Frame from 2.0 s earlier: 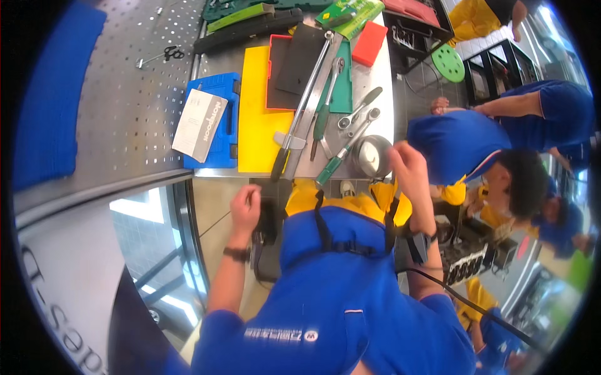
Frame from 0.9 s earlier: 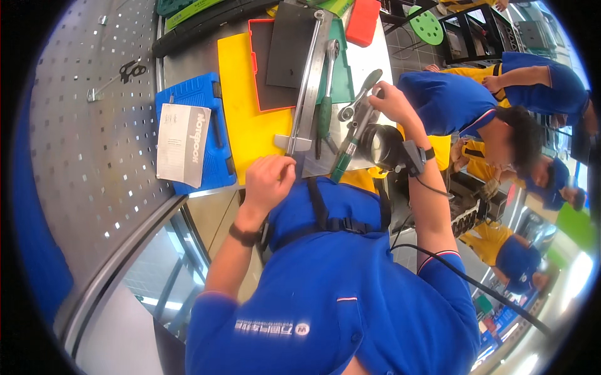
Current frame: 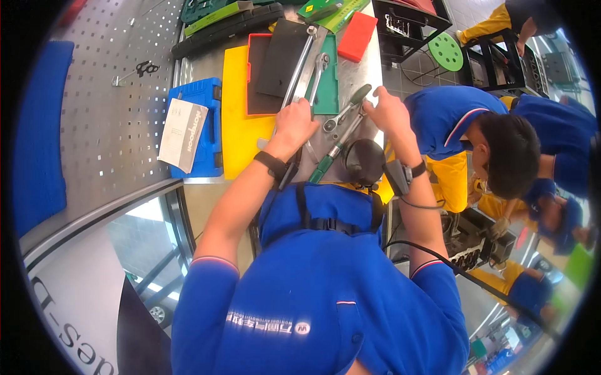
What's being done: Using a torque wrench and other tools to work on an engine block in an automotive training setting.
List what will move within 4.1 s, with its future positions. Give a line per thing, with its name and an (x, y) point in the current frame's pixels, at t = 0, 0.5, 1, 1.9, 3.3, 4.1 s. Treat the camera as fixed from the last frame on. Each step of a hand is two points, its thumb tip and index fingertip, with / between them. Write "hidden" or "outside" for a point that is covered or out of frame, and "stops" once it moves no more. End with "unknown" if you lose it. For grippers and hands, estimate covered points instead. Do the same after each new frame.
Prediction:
large chrome ratchet with dark green handle: (312, 99) (300, 131) (252, 186) (234, 176) (227, 153) (244, 173)
short chrome socket adapter: hidden (363, 102) (324, 122) (250, 165) hidden hidden
left hand: (313, 120)/(301, 109) (290, 178)/(299, 155) (231, 175)/(268, 196) (227, 172)/(248, 162) (251, 140)/(248, 145) (269, 164)/(256, 159)
right hand: (366, 103)/(378, 96) (364, 106)/(352, 90) (281, 194)/(267, 163) (326, 140)/(332, 137) (360, 128)/(363, 118) (296, 131)/(303, 126)

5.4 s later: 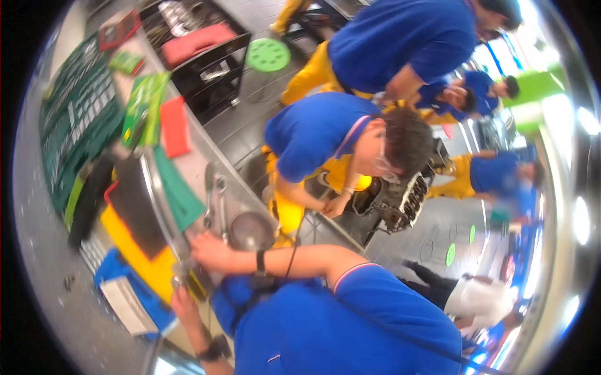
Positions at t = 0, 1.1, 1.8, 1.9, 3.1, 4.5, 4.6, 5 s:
large chrome ratchet with dark green handle: (182, 294) (191, 276) (185, 289) (185, 290) (207, 308) (169, 328) (171, 328) (172, 313)
long dark bit: (206, 255) (206, 255) (206, 255) (206, 255) (206, 255) (198, 281) (198, 280) (220, 283)
long chrome socket: hidden hidden (201, 228) (201, 226) (215, 283) (192, 306) (192, 303) (200, 298)
short chrome socket adapter: hidden hidden hidden hidden (215, 286) (176, 320) (178, 319) (181, 307)
left hand: (179, 286)/(186, 289) (194, 268)/(201, 275) (174, 282)/(192, 285) (173, 283)/(191, 285) (211, 301)/(220, 295) (150, 338)/(171, 313) (151, 337)/(172, 310) (146, 317)/(181, 297)
right hand: (204, 261)/(198, 254) (218, 260)/(210, 245) (213, 227)/(206, 219) (214, 225)/(208, 217) (207, 280)/(215, 282) (207, 267)/(201, 260) (210, 268)/(205, 261) (235, 277)/(232, 266)

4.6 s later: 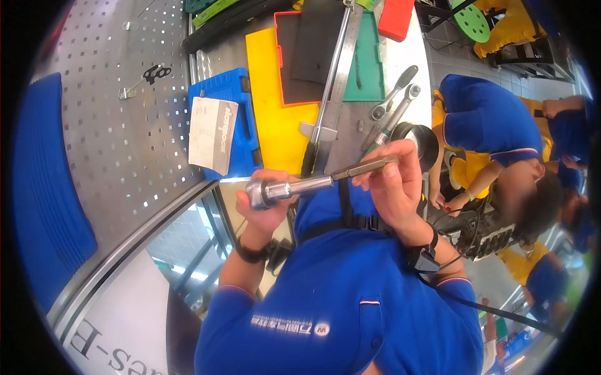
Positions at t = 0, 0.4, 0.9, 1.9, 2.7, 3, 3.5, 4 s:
large chrome ratchet with dark green handle: (261, 197) (279, 182) (388, 245) (443, 329) (468, 325) (472, 313) (461, 291) (464, 268)
long dark bit: (361, 169) (384, 187) (450, 276) (465, 332) (493, 311) hidden hidden hidden
long chrome socket: (311, 185) (329, 186) (422, 260) (449, 331) (478, 317) (486, 302) (479, 280) (471, 258)
short chrome socket adapter: (278, 191) (297, 182) (403, 252) (439, 334) (472, 322) hidden hidden hidden
left hand: (224, 194)/(279, 179) (239, 169)/(305, 171) (389, 248)/(399, 249) (433, 349)/(439, 342) (491, 319)/(483, 324) (490, 294)/(487, 300) (474, 268)/(471, 274) (475, 251)/(471, 256)
right hand: (389, 166)/(384, 154) (406, 194)/(409, 180) (454, 283)/(456, 271) (437, 319)/(444, 318) (466, 313)/(466, 312) (476, 315)/(475, 311) (468, 288)/(469, 284) (468, 265)/(466, 262)

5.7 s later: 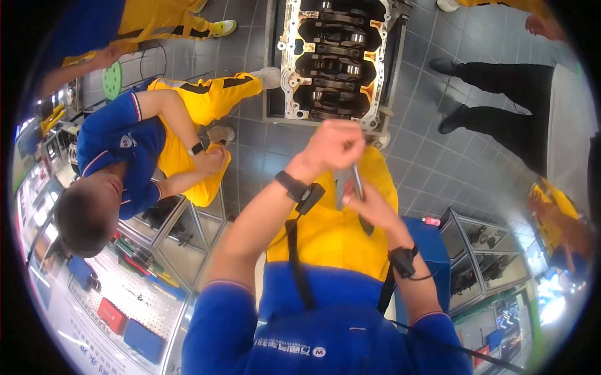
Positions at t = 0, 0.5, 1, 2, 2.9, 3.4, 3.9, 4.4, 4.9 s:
large chrome ratchet with dark green handle: (358, 187) (336, 189) (349, 187) (405, 168) (405, 134) (391, 133) (404, 145) (370, 179) (364, 173)
left hand: (359, 144)/(354, 146) (357, 144)/(347, 144) (352, 122)/(348, 138) (377, 170)/(363, 152) (378, 136)/(372, 132) (365, 125)/(352, 128) (382, 144)/(358, 136) (357, 113)/(362, 135) (351, 114)/(365, 139)
right hand: (351, 186)/(349, 188) (319, 195)/(325, 209) (335, 196)/(339, 212) (420, 157)/(429, 173) (414, 118)/(427, 126) (396, 235)/(393, 230) (431, 144)/(436, 137) (380, 180)/(373, 199) (357, 175)/(363, 173)

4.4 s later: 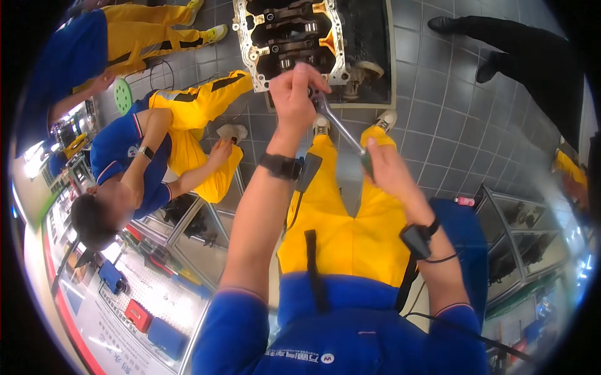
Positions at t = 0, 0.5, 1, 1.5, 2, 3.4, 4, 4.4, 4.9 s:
large chrome ratchet with dark green handle: (349, 139) (332, 130) (352, 125) (370, 84) (374, 63) (371, 66) (367, 70) (368, 68) (373, 65)
left hand: (301, 63)/(322, 88) (296, 66)/(328, 92) (308, 67)/(333, 89) (289, 80)/(301, 83) (332, 66)/(322, 82) (318, 86)/(320, 76) (318, 86)/(321, 80) (325, 93)/(329, 84) (338, 72)/(327, 80)
right hand: (368, 141)/(368, 167) (322, 133)/(336, 132) (369, 107)/(371, 122) (427, 44)/(436, 62) (402, 30)/(423, 33) (408, 19)/(423, 32) (409, 13)/(422, 17) (401, 13)/(414, 14) (400, 28)/(420, 34)

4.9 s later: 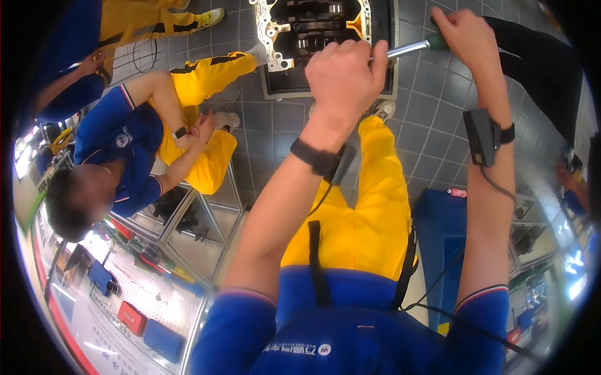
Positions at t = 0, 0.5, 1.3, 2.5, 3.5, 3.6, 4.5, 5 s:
large chrome ratchet with dark green handle: (408, 49) (363, 123) (374, 119) (378, 130) (410, 107) (415, 98) (299, 99) (327, 136)
left hand: (381, 50)/(365, 57) (358, 31)/(361, 58) (352, 29)/(362, 60) (340, 40)/(350, 73) (328, 47)/(352, 72) (329, 48)/(354, 72) (368, 105)/(343, 86) (317, 82)/(330, 61)
right hand: (433, 18)/(449, 27) (374, 146)/(367, 172) (394, 133)/(392, 172) (430, 178)/(414, 190) (477, 124)/(469, 143) (487, 108)/(480, 129) (238, 122)/(236, 115) (292, 173)/(297, 173)

